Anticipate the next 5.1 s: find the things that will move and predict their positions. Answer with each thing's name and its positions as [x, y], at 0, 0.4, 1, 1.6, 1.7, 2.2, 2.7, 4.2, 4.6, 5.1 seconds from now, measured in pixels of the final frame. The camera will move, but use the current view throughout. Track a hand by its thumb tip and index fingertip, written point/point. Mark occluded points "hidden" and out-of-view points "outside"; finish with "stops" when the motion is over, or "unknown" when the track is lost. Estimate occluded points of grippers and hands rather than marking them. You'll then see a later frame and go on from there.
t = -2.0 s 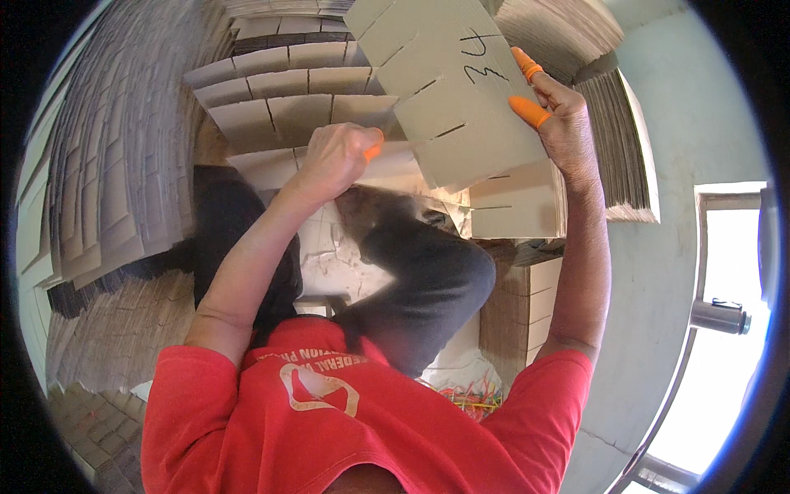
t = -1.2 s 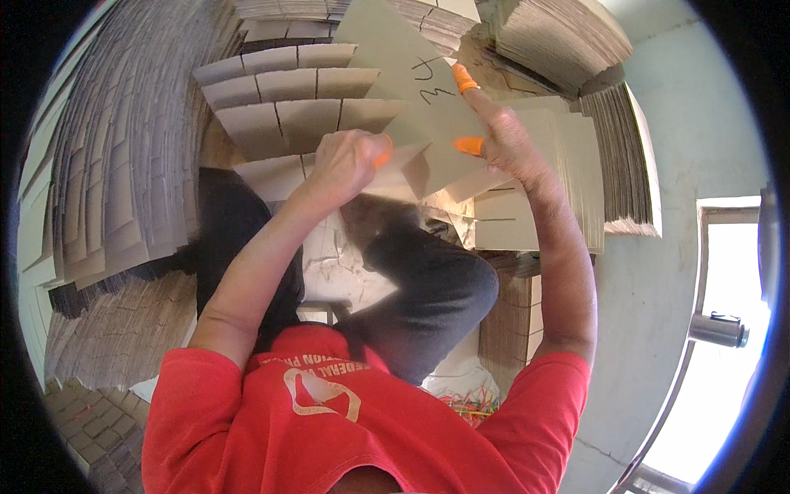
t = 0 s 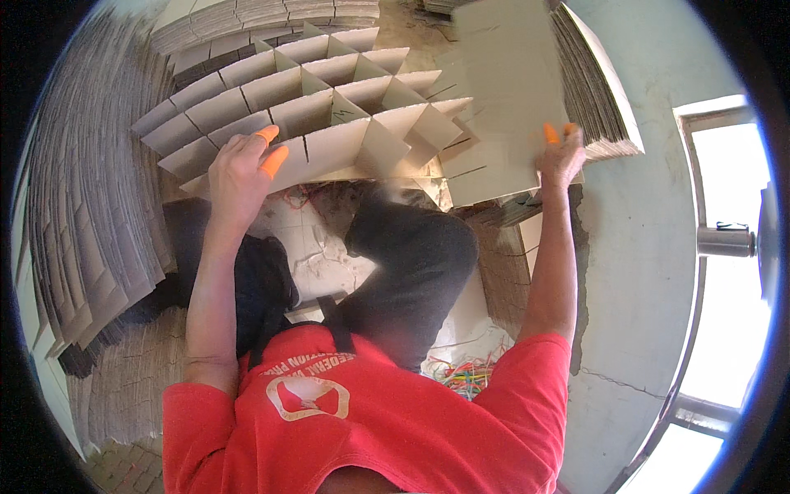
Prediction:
cardboard divider grid: [309, 109] [251, 121] [228, 134] [238, 133] [238, 133] [252, 122] [297, 104] [186, 145] stops
short slotted cardboard sheet: [504, 99] [382, 41] [288, 75] [276, 102] [271, 103] [266, 98] [280, 124] hidden hidden hidden
short slotted cardboard sheet: hidden [475, 120] [475, 120] [475, 120] [475, 120] [475, 120] [475, 120] [230, 92] [227, 92] [227, 84]
left hand: [284, 151]/[276, 129] [289, 155]/[286, 143] [284, 156]/[286, 155] [290, 154]/[289, 153] [286, 152]/[286, 151] [283, 154]/[288, 146] [301, 161]/[303, 119] [241, 173]/[240, 165] [245, 169]/[244, 160] [245, 171]/[239, 157]
right hand: [552, 127]/[567, 120] [485, 33]/outside [382, 47]/[373, 4] [322, 102]/[298, 74] [313, 103]/[297, 80] [317, 115]/[299, 100] [479, 113]/[493, 89] [281, 85]/[247, 18] [276, 78]/[246, 25] [279, 70]/[251, 19]

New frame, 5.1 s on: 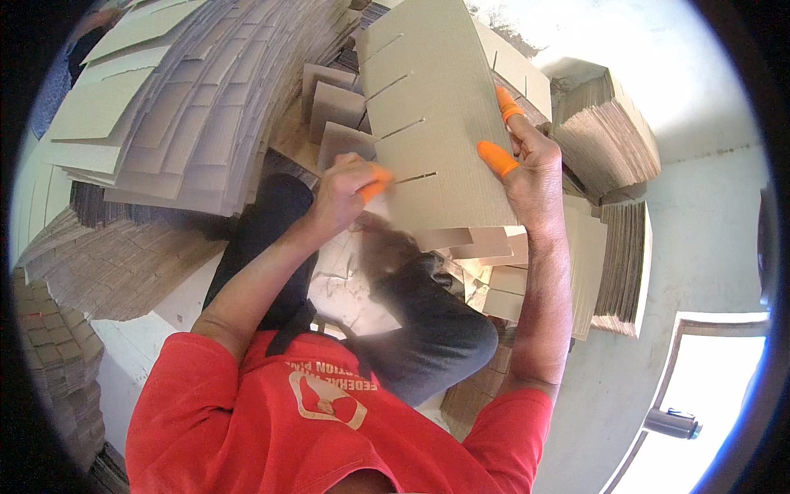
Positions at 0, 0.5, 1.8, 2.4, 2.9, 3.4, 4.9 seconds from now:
cardboard divider grid: [343, 123] [345, 124] [420, 147] [424, 163] [432, 164] [448, 155] outside
short slotted cardboard sheet: [438, 123] [441, 127] [396, 142] [390, 140] [368, 115] hidden hidden
short slotted cardboard sheet: [555, 259] [555, 259] [555, 259] [555, 259] [555, 259] [555, 259] [535, 256]
left hand: [379, 187]/[386, 174] [374, 183]/[380, 175] [372, 184]/[379, 166] [378, 179]/[384, 169] [386, 177]/[427, 130] [425, 130]/[465, 87] outside
right hand: [483, 152]/[494, 100] [487, 167]/[501, 111] [421, 172]/[412, 123] [422, 180]/[419, 170] [506, 201]/[522, 194] [492, 218]/[518, 202] [547, 261]/[558, 260]

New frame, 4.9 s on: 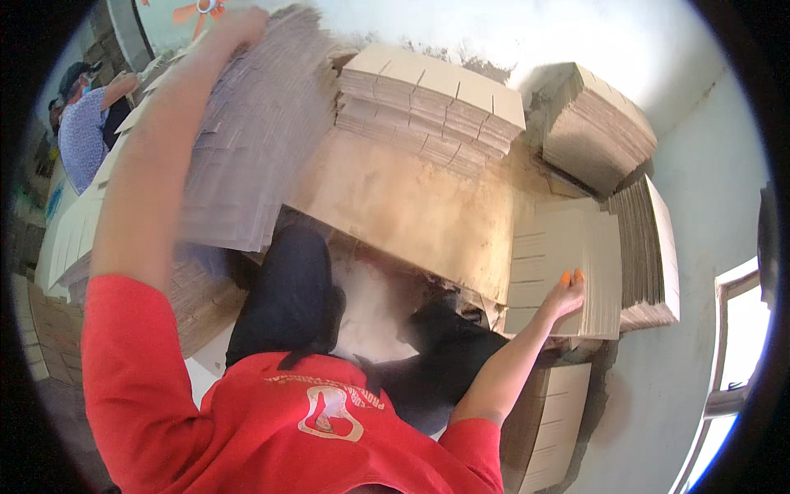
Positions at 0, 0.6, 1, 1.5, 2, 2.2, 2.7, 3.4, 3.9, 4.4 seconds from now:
short slotted cardboard sheet: [546, 266] [553, 275] [628, 225] [569, 172] [574, 176] [570, 180] [575, 181] [556, 170] [561, 173] [559, 177]
long slotted cardboard sheet: [438, 78] [438, 78] [439, 86] [436, 90] [433, 119] [434, 151] [437, 180] [437, 203] [436, 217] [433, 227]
long slotted cardboard sheet: hidden hidden hidden hidden hidden [466, 95] [466, 95] [445, 97] [458, 126] [454, 143]
left hand: [252, 27]/[249, 24] [441, 166]/[433, 159] [464, 107]/[465, 89] [469, 101]/[480, 95] [470, 154]/[481, 146] [468, 180]/[473, 173] [474, 222]/[480, 209] [466, 111]/[469, 107] [478, 161]/[487, 154] [472, 188]/[483, 178]
right hand: [564, 272]/[577, 268] [584, 290]/[596, 285] [618, 264]/[624, 265] [561, 220]/[552, 210] [547, 223]/[539, 212] [547, 228]/[541, 216] [539, 231]/[536, 220] [515, 225]/[516, 211] [518, 224]/[520, 222] [533, 229]/[535, 227]

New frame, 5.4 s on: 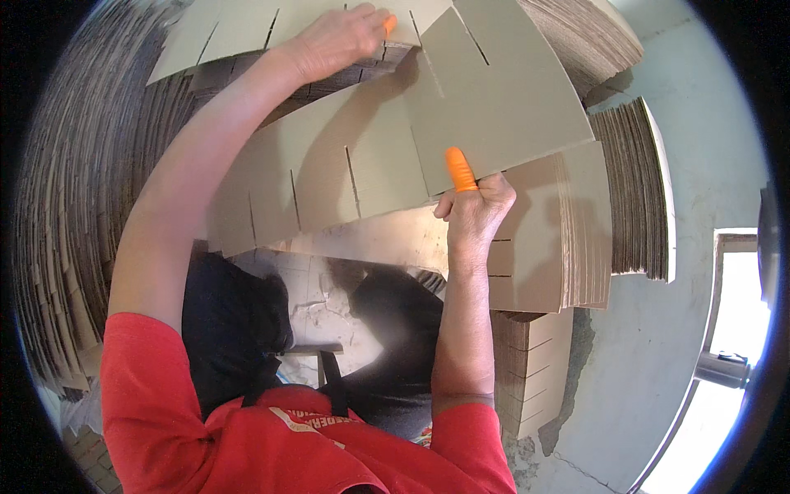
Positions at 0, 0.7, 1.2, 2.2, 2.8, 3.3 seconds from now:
short slotted cardboard sheet: [494, 93] [485, 105] [466, 102] [469, 103] [500, 98] hidden
long slotted cardboard sheet: [296, 27] [313, 150] [315, 166] [325, 170] [329, 241] [375, 152]
long slotted cardboard sheet: hidden [308, 13] [286, 15] [277, 27] [347, 108] [365, 118]
left hand: [363, 38]/[374, 26] [397, 200]/[408, 171] [327, 23]/[340, 3] [341, 21]/outside [395, 140]/[420, 120] [321, 136]/[306, 53]
right hand: [451, 196]/[456, 195] [471, 182]/[475, 160] [460, 190]/[465, 189] [471, 181]/[464, 169] [469, 173]/[533, 131] [410, 80]/[403, 66]

